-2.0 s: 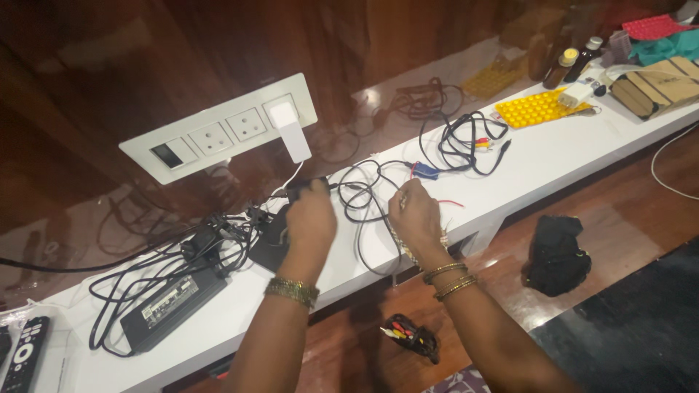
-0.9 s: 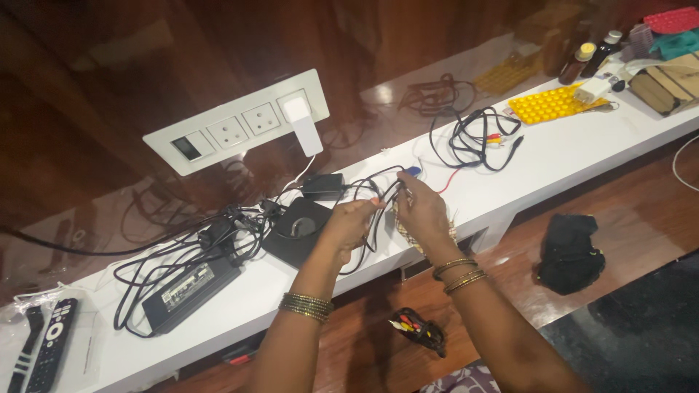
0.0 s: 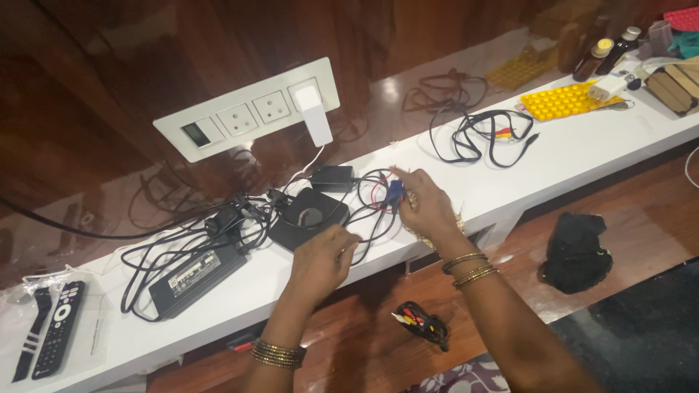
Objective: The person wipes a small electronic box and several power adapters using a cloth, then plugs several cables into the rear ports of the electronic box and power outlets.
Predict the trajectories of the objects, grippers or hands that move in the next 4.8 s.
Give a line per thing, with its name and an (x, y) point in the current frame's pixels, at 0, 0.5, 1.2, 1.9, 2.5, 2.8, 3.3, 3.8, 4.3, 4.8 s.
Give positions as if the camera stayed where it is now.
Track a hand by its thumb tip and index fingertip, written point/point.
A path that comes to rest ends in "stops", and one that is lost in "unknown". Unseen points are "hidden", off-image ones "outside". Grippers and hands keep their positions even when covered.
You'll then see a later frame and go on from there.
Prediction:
checkered beige cloth: (446, 231) (428, 237) (413, 208) (394, 224) (391, 231) (386, 233) (390, 234) (366, 247) (353, 238) (357, 236)
small blue module with red wires: (395, 193) (398, 200) (397, 210) (397, 204) stops
left hand: (354, 246)/(359, 243) (393, 241)/(391, 227) (387, 239)/(380, 240) (384, 242)/(382, 239) (384, 241)/(377, 238) (382, 240)/(378, 239) (355, 266)/(340, 257) (354, 267)/(343, 254) (351, 267)/(341, 247) (352, 266)/(341, 247)
right hand: (403, 197)/(397, 167) (407, 195)/(397, 183) (407, 184)/(418, 178) (409, 223)/(405, 214) (392, 236)/(393, 238) (392, 235)/(388, 229) (392, 231)/(390, 227) (365, 252)/(364, 243) (353, 245)/(345, 237) (356, 229)/(355, 225)

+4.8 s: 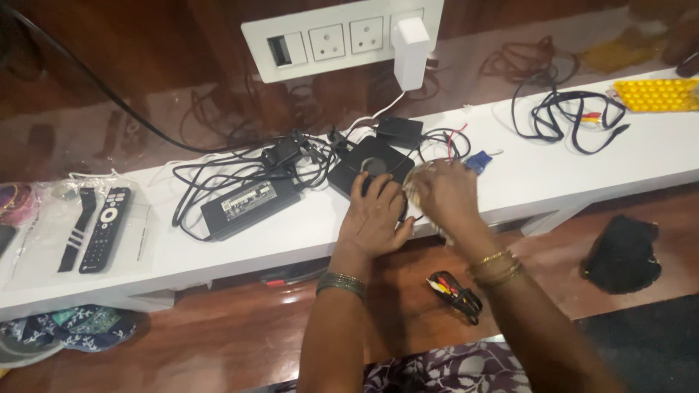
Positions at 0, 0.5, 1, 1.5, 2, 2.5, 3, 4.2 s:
checkered beige cloth: (417, 192) (432, 188) (441, 216) (460, 220) (449, 222) (427, 229) (431, 235) (453, 225)
right hand: (418, 185)/(416, 181) (423, 170)/(422, 166) (434, 190)/(429, 185) (458, 198)/(460, 199) (441, 188)/(439, 181) (419, 192)/(417, 195) (421, 193)/(416, 190) (447, 180)/(439, 172)

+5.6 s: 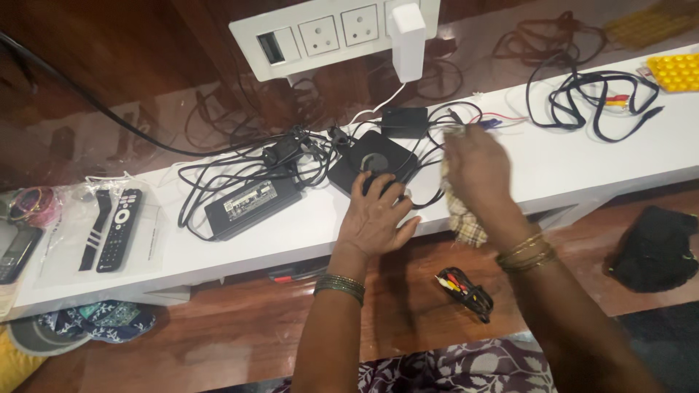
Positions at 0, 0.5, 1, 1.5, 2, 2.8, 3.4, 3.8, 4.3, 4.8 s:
checkered beige cloth: (461, 210) (461, 184) (463, 202) (494, 203) (535, 169) (545, 194) (416, 246) (431, 253) (511, 260) (537, 201)
small blue module with red wires: (488, 124) (503, 146) (520, 170) stops
loose black AV cable with red, yellow and white plugs: (594, 102) (594, 102) (594, 102) (594, 102) (599, 99) (606, 117) (493, 174) (490, 176) (484, 194) (489, 201)
left hand: (417, 218)/(403, 209) (419, 218)/(406, 208) (419, 218)/(405, 209) (418, 217)/(404, 211) (411, 210)/(403, 211) (411, 209)/(404, 209) (412, 223)/(406, 195) (414, 222)/(404, 192) (426, 221)/(405, 194) (425, 221)/(410, 196)
right hand: (451, 146)/(449, 139) (457, 129)/(453, 116) (448, 152)/(445, 146) (472, 143)/(472, 145) (539, 121)/(532, 110) (552, 155)/(560, 143) (414, 208)/(418, 198) (424, 215)/(419, 197) (504, 222)/(534, 201) (549, 205)/(538, 189)

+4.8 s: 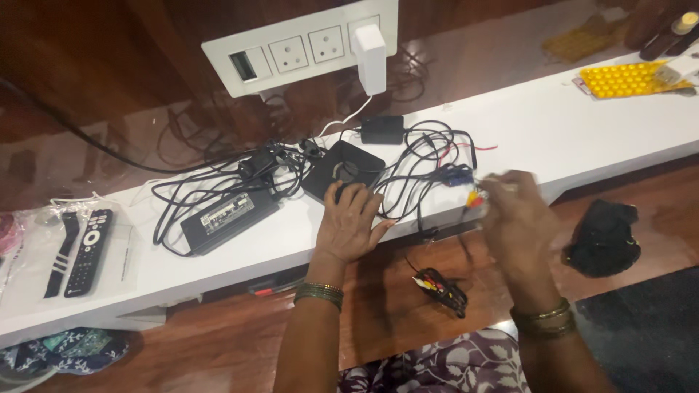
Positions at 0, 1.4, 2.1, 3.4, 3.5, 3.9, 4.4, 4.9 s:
checkered beige cloth: (488, 196) (416, 209) (382, 240) (374, 239) (365, 243) (378, 242) (377, 252) (363, 227)
loose black AV cable with red, yellow and white plugs: (448, 199) (393, 191) (426, 175) (428, 179) (429, 180) (426, 180) (419, 190) (414, 190)
left hand: (393, 222)/(379, 199) (368, 189)/(369, 192) (367, 205)/(380, 193) (387, 211)/(384, 196) (387, 211)/(375, 209) (374, 211)/(377, 195) (362, 208)/(360, 195) (348, 210)/(352, 200)
right hand: (499, 199)/(489, 186) (435, 165)/(433, 153) (389, 168)/(377, 180) (386, 169)/(373, 176) (375, 178)/(372, 170) (381, 185)/(378, 165) (366, 208)/(360, 177) (357, 227)/(354, 192)

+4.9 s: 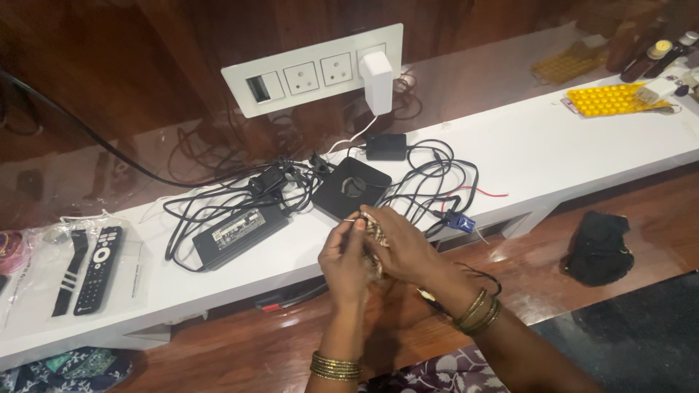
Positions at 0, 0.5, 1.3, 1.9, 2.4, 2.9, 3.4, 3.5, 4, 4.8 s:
checkered beige cloth: (375, 242) (387, 248) (387, 261) (388, 257) (392, 246) (390, 245) (385, 246) (384, 254) (391, 247) (398, 251)
loose black AV cable with red, yellow and white plugs: (426, 205) (401, 202) (387, 206) (379, 222) (360, 233) (375, 236) (366, 233) (367, 239) (364, 230) (381, 258)
left hand: (358, 225)/(361, 216) (325, 213)/(325, 206) (375, 224)/(379, 209) (372, 223)/(385, 208) (249, 230)/(281, 204) (380, 232)/(380, 239) (350, 230)/(336, 205) (371, 237)/(363, 224) (354, 238)/(340, 218) (356, 245)/(356, 243)
right hand: (368, 242)/(365, 208) (394, 221)/(402, 219) (384, 239)/(384, 227) (392, 227)/(390, 218) (402, 215)/(404, 205) (397, 221)/(388, 206) (398, 217)/(383, 201) (387, 224)/(374, 211) (402, 218)/(390, 205) (405, 233)/(392, 214)

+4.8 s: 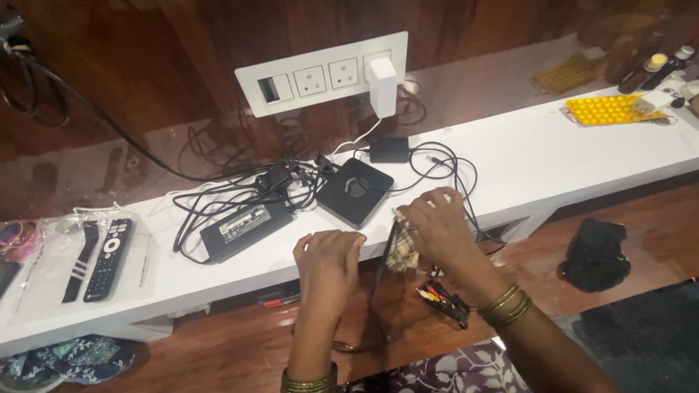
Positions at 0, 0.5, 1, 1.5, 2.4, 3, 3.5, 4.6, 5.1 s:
checkered beige cloth: (402, 247) (410, 246) (395, 258) (399, 255) (391, 281) (397, 285) (402, 269) (395, 263) (403, 267)
loose black AV cable with red, yellow and white plugs: (384, 253) (358, 213) (379, 233) (341, 229) (364, 240) (373, 255) (357, 225) (378, 256) (386, 247)
left hand: (360, 240)/(360, 238) (313, 226)/(313, 227) (376, 245)/(373, 236) (304, 226)/(300, 220) (379, 249)/(351, 240) (385, 239)/(370, 247) (327, 231)/(319, 233) (377, 255)/(372, 265) (394, 254)/(389, 239)
right hand: (408, 229)/(396, 210) (408, 218)/(407, 206) (394, 235)/(386, 216) (395, 228)/(397, 218) (390, 255)/(381, 238) (393, 251)/(387, 239) (397, 239)/(401, 232) (392, 246)/(379, 225) (394, 224)/(384, 233)

